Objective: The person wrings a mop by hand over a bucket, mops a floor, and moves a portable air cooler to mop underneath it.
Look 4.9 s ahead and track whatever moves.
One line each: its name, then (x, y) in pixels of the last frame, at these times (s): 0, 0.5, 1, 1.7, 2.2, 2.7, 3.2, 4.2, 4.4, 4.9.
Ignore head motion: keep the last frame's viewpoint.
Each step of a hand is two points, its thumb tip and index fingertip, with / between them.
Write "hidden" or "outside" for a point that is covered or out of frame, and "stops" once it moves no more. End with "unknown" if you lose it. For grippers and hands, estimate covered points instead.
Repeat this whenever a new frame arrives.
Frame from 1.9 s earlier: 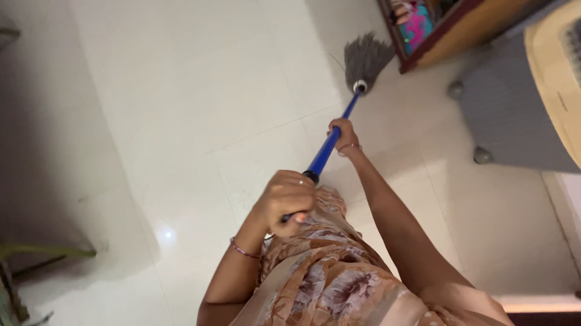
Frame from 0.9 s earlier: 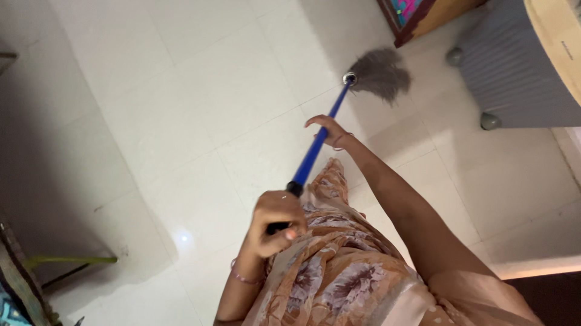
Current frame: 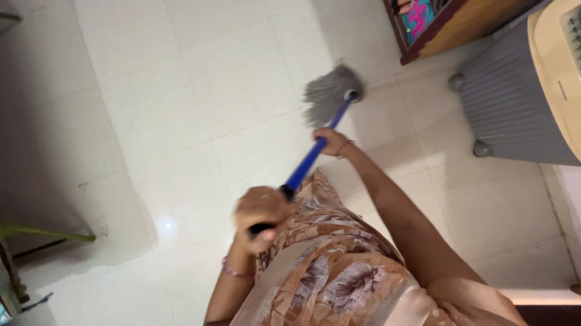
blue-handled string mop: (334, 124) (339, 148) (188, 204) (132, 298) (241, 235) (364, 213) (266, 260) outside (281, 283) (367, 229)
left hand: (275, 227)/(278, 227) (279, 230)/(277, 238) outside outside outside outside outside outside outside (322, 325)/outside
right hand: (315, 147)/(315, 143) (328, 165)/(325, 164) (209, 202)/(208, 204) (180, 277)/(179, 276) (257, 217)/(258, 219) (353, 206)/(355, 203) (281, 245)/(279, 246) (253, 308)/(255, 305) (289, 264)/(289, 259) (355, 212)/(352, 212)

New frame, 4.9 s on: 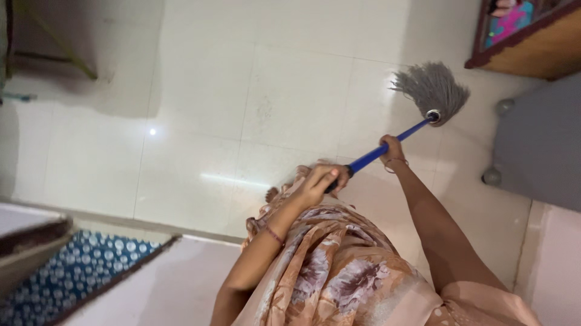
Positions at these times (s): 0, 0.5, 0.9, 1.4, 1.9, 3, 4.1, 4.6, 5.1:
blue-handled string mop: (402, 137) (300, 149) (306, 160) (461, 171) (452, 187) (471, 190) (475, 211) (458, 168) (472, 228)
left hand: (339, 172)/(340, 190) (171, 296)/(171, 283) outside (413, 259)/(401, 253) (389, 253)/(371, 250) (422, 291)/(407, 280) (403, 267)/(392, 265) (435, 259)/(415, 264) (476, 301)/(435, 283)
right hand: (380, 142)/(378, 139) (262, 166)/(264, 165) (262, 174)/(270, 178) (414, 171)/(420, 170) (388, 181)/(398, 182) (410, 185)/(414, 189) (419, 192)/(424, 190) (390, 158)/(399, 158) (382, 205)/(386, 206)

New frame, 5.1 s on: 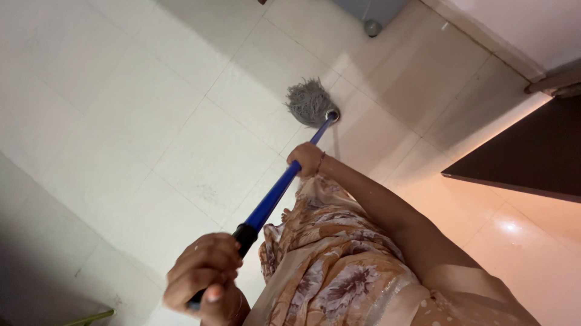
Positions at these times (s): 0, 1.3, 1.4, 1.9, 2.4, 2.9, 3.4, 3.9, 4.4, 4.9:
blue-handled string mop: (315, 139) (469, 110) (481, 106) (397, 122) (438, 73) (509, 98) (413, 87) (329, 128) (432, 140) (379, 119)
left hand: (213, 284)/(228, 277) (368, 131)/(370, 135) (353, 131)/(350, 137) (351, 246)/(333, 238) (403, 176)/(396, 163) (428, 111)/(417, 116) (363, 161)/(347, 168) (279, 251)/(277, 256) (274, 138)/(280, 154) (289, 203)/(280, 215)
right hand: (297, 174)/(299, 171) (422, 125)/(426, 126) (427, 124)/(430, 126) (348, 140)/(353, 143) (393, 96)/(396, 97) (456, 118)/(456, 116) (361, 115)/(363, 109) (298, 161)/(301, 158) (376, 153)/(376, 148) (345, 146)/(339, 140)

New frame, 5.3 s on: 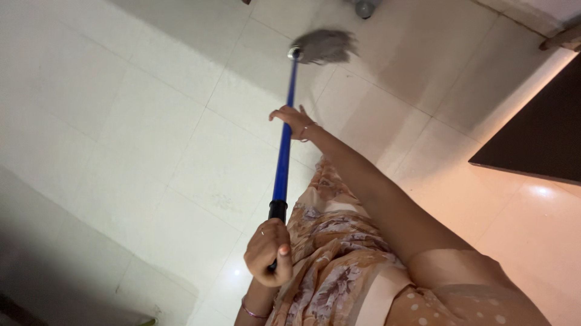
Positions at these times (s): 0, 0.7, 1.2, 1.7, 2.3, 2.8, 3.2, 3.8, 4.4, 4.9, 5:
blue-handled string mop: (290, 101) (330, 135) (404, 150) (308, 166) (275, 113) (331, 142) (455, 140) (395, 167) (449, 164) (375, 154) (359, 155)
left hand: (286, 242)/(287, 257) (223, 286)/(243, 267) (186, 221)/(207, 227) outside (303, 230)/(304, 246) (207, 291)/(221, 277) (318, 173)/(326, 172) unknown
right hand: (286, 138)/(272, 122) (306, 156)/(317, 154) (355, 163)/(362, 154) (290, 182)/(285, 181) (269, 145)/(267, 129) (302, 170)/(307, 167) (394, 161)/(399, 155) (352, 191)/(360, 192) (379, 176)/(389, 177) (322, 182)/(330, 180) (312, 191)/(311, 184)

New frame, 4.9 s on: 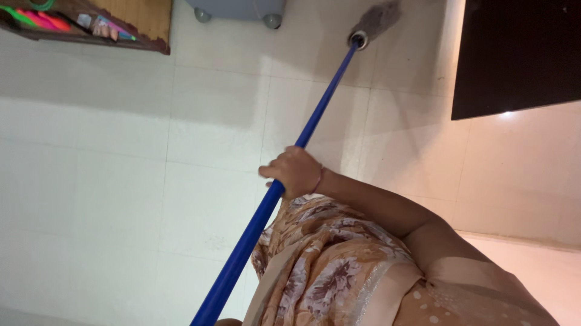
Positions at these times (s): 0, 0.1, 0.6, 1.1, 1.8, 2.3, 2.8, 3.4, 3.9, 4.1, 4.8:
blue-handled string mop: (302, 140) (292, 148) (268, 156) (246, 117) (190, 101) (102, 97) outside outside outside outside outside
grey and cream air cooler: (236, 11) (236, 11) (236, 11) (236, 11) (236, 11) (236, 11) (236, 11) outside outside outside outside
left hand: (234, 306)/(235, 312) (239, 312)/(238, 319) (262, 324)/outside (311, 261)/(290, 274) (246, 188)/(242, 204) (130, 164)/(146, 174) outside outside outside outside outside
right hand: (269, 184)/(276, 179) (263, 196)/(260, 190) (259, 200)/(261, 195) (253, 150)/(254, 149) (221, 124)/(215, 124) (213, 110)/(193, 89) outside outside outside outside unknown

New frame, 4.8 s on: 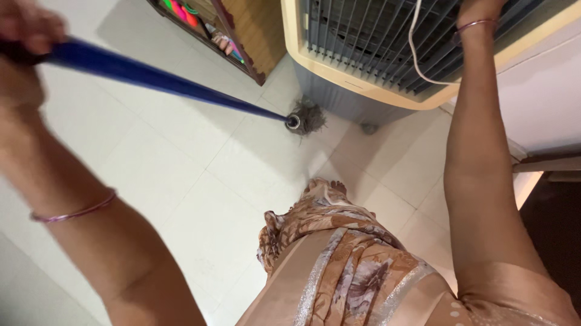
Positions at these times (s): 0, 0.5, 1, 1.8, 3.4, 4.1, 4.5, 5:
blue-handled string mop: (231, 102) (233, 90) (268, 86) (327, 95) (353, 105) (313, 87) (340, 59) (388, 72)
grey and cream air cooler: (396, 37) (397, 44) (399, 43) (408, 37) (495, 144) stops
left hand: (40, 14)/(27, 12) outside/(53, 13) outside outside outside (334, 198)/(313, 177) (398, 144)/(387, 133) (350, 110)/(347, 121)

